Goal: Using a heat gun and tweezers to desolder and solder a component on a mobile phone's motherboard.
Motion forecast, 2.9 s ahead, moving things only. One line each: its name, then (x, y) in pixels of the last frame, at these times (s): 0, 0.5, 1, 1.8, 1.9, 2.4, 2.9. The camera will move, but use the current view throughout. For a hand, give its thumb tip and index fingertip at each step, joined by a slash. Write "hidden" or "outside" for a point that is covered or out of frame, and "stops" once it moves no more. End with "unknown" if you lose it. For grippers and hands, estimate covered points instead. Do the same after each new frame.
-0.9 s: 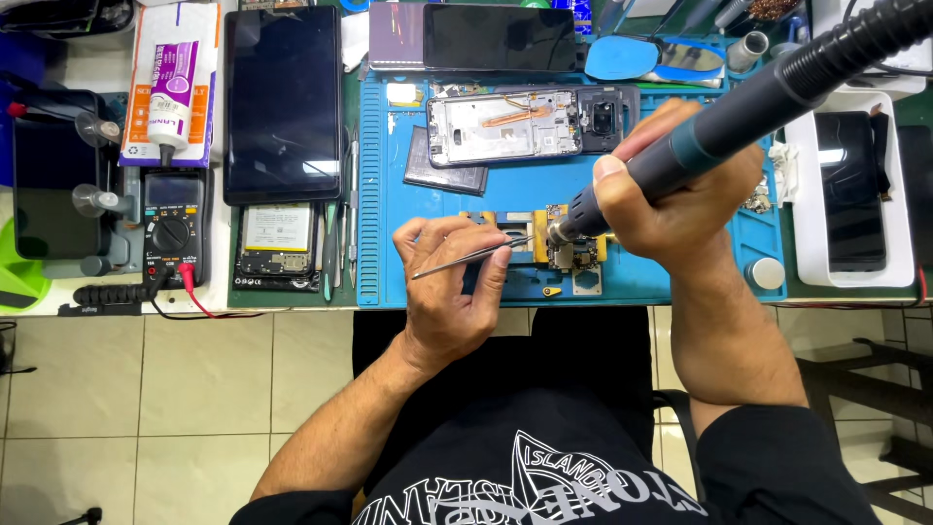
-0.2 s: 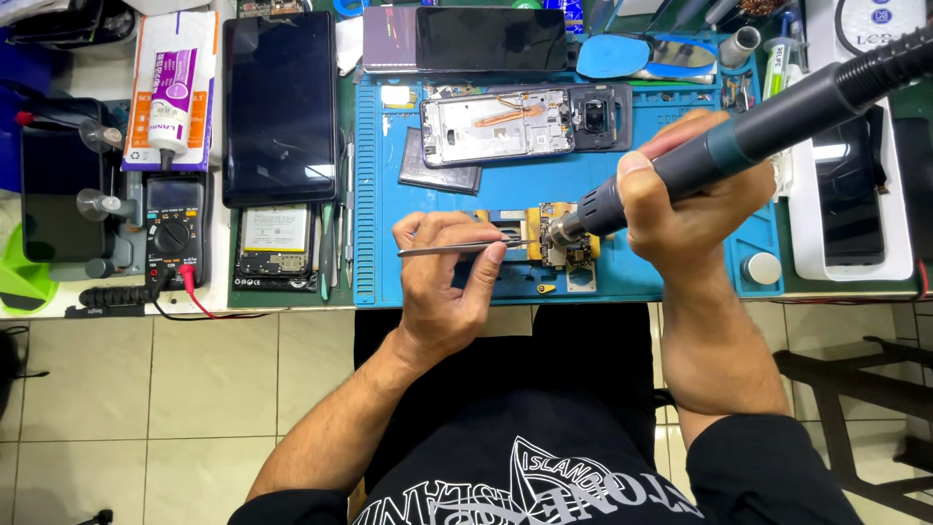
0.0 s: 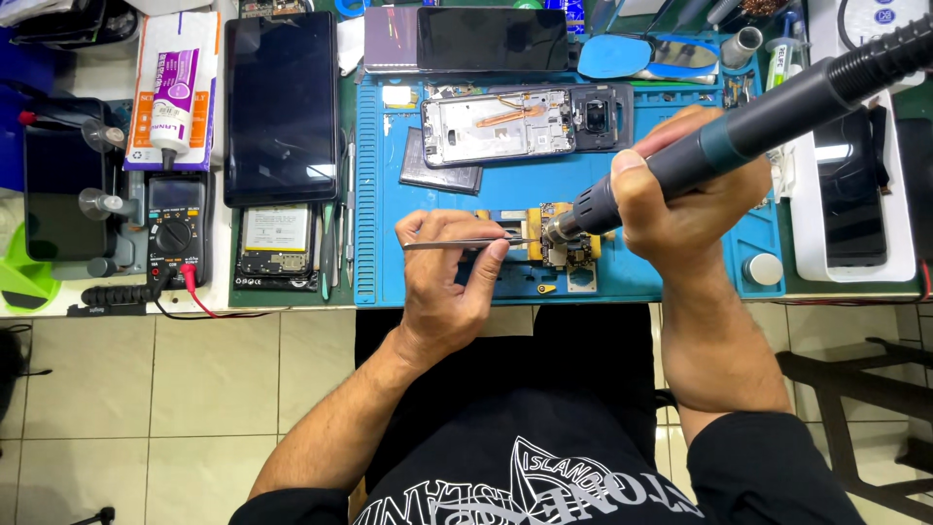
metal tweezers: (464, 244) (465, 209) (467, 205) (461, 204) (457, 203) (373, 174) (377, 201)
left hand: (503, 243)/(500, 236) (494, 218)/(500, 218) (495, 213)/(498, 216) (491, 214)/(493, 214) (487, 213)/(491, 214) (375, 207)/(354, 226) (514, 322)/(486, 206)
right hand: (626, 153)/(643, 158) (638, 149)/(652, 155) (634, 155)/(652, 155) (638, 151)/(660, 151) (638, 152)/(661, 150) (640, 150)/(660, 153) (650, 149)/(670, 150)

